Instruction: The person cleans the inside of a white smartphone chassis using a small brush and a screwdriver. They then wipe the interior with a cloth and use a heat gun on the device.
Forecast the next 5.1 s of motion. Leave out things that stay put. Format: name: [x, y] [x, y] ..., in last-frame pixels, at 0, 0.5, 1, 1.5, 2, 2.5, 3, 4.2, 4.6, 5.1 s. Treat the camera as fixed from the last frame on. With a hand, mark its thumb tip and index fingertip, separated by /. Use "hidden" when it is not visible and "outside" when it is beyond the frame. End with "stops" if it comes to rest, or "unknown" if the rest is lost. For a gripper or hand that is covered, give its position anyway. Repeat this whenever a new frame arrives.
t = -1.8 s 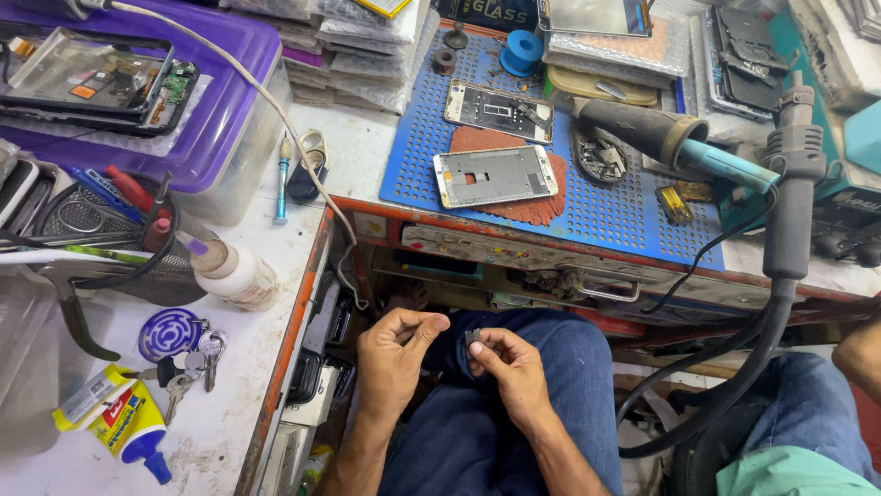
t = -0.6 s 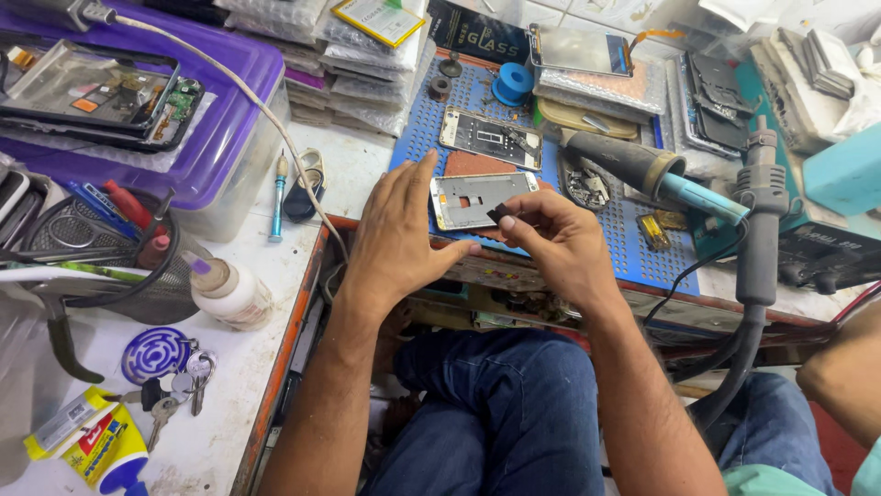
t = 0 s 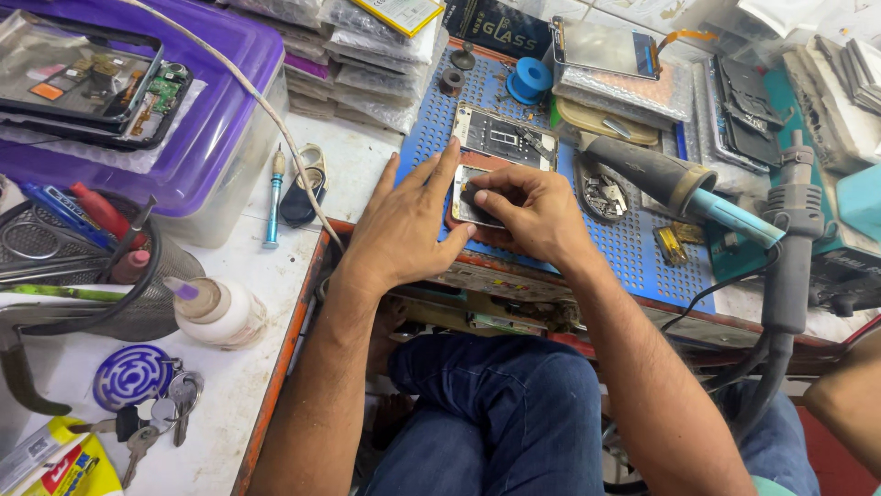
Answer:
white smartphone chassis: [498, 201] [498, 201] [498, 201] [498, 201] [498, 201] [498, 201] [498, 201] [498, 201] [498, 201] [510, 218]
left hand: [468, 232]/[446, 136] [448, 223]/[444, 140] [449, 219]/[446, 146] [447, 220]/[444, 148] [449, 222]/[445, 151] [447, 223]/[445, 152] [446, 229]/[446, 159] [449, 224]/[447, 153] [447, 228]/[444, 156] [453, 235]/[463, 201]

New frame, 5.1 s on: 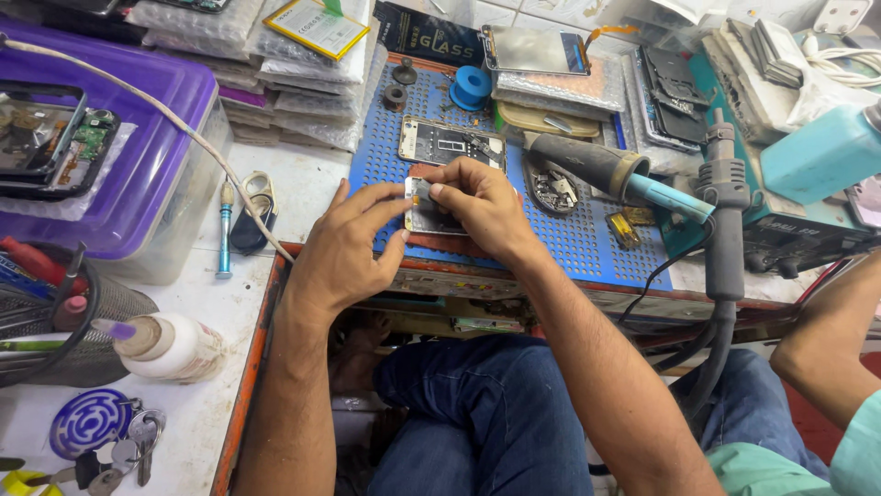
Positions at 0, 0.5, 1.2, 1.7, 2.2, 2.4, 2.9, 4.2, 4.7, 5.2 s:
small dark scraper blade: [425, 192] [428, 182] [432, 183] [427, 188] [424, 189] [424, 188] [427, 189] [426, 196] [416, 209] [421, 202]
left hand: [401, 230]/[407, 197] [396, 201]/[395, 212] [405, 199]/[399, 202] [411, 218]/[400, 212] [408, 213]/[399, 210] [402, 209]/[402, 200] [419, 211]/[400, 212] [402, 196]/[391, 203] [370, 281]/[352, 235] [433, 244]/[406, 197]
right hand: [434, 190]/[426, 184] [437, 178]/[432, 171] [443, 184]/[437, 174] [437, 190]/[433, 180] [434, 190]/[429, 180] [434, 192]/[430, 180] [437, 193]/[431, 182] [436, 195]/[437, 188] [426, 209]/[418, 193] [434, 204]/[426, 196]

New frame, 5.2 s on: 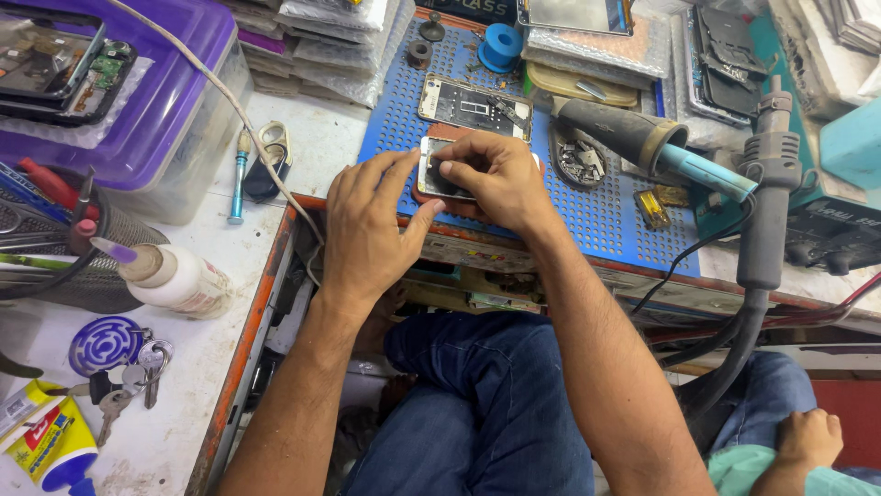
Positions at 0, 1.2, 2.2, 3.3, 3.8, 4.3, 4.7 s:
left hand: [440, 208]/[416, 156] [444, 201]/[392, 134] [441, 202]/[395, 135] [442, 204]/[400, 140] stops

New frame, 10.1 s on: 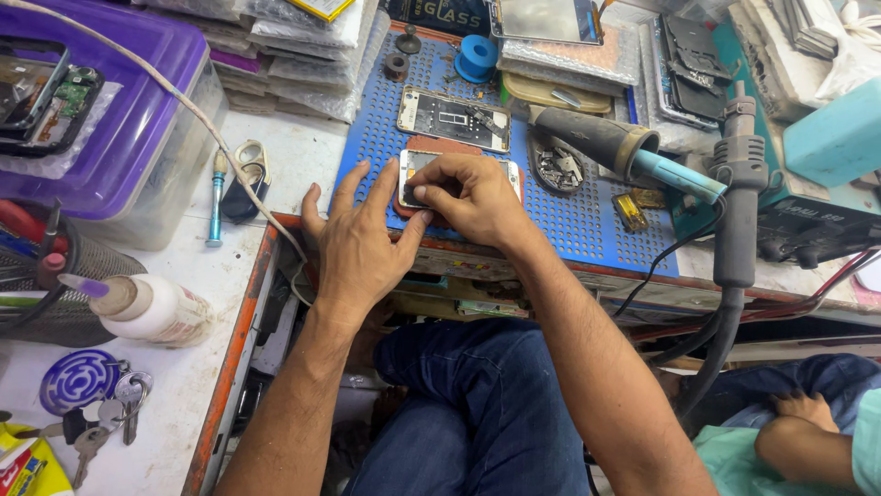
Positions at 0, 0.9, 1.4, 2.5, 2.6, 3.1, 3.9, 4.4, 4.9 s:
small dark scraper blade: [410, 190] [410, 184] [408, 187] [408, 188] [410, 193] [411, 194] [406, 193] [423, 167] [424, 172]
left hand: [427, 219]/[393, 162] [426, 219]/[392, 162] [427, 218]/[392, 160] [425, 219]/[393, 163] [424, 220]/[392, 164] [426, 221]/[393, 166] [422, 224]/[393, 166] [405, 220]/[411, 204] [412, 224]/[421, 191]
right hand: [418, 189]/[413, 183] [421, 187]/[416, 177] [420, 188]/[415, 180] [423, 189]/[418, 182] [423, 193]/[418, 186] [425, 193]/[420, 185] [423, 193]/[418, 186] [442, 171]/[438, 160] [441, 174]/[438, 162]

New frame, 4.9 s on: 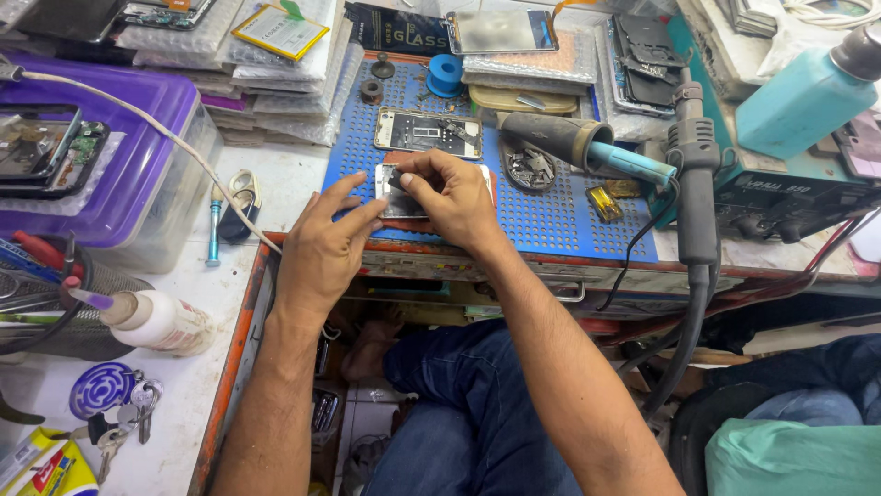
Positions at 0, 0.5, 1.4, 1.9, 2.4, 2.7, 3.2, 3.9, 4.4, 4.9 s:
white smartphone chassis: [432, 192] [432, 192] [432, 192] [432, 192] [432, 192] [437, 195] [373, 256] [453, 416] [467, 464] [469, 468]
small dark scraper blade: [395, 179] [435, 189] [512, 208] stops
blue electric screwdriver tool: hidden hidden hidden hidden hidden [552, 323] [570, 392] [536, 480] [568, 460] [557, 454]
left hand: [380, 224]/[382, 193] [378, 231]/[355, 177] [400, 371]/[396, 355] [411, 235]/[353, 142] [410, 232]/[368, 144] [411, 231]/[372, 135] [323, 251]/[329, 193] [404, 364]/[472, 364] [438, 402]/[486, 376] [441, 404]/[489, 382]
right hand: [405, 177]/[402, 167] [480, 176]/[485, 168] [492, 298]/[495, 279] [521, 247]/[535, 241] [531, 262]/[551, 266] [545, 323]/[563, 337] [557, 418]/[584, 381] [556, 432]/[510, 422] [558, 477]/[554, 414] [547, 469]/[547, 407]

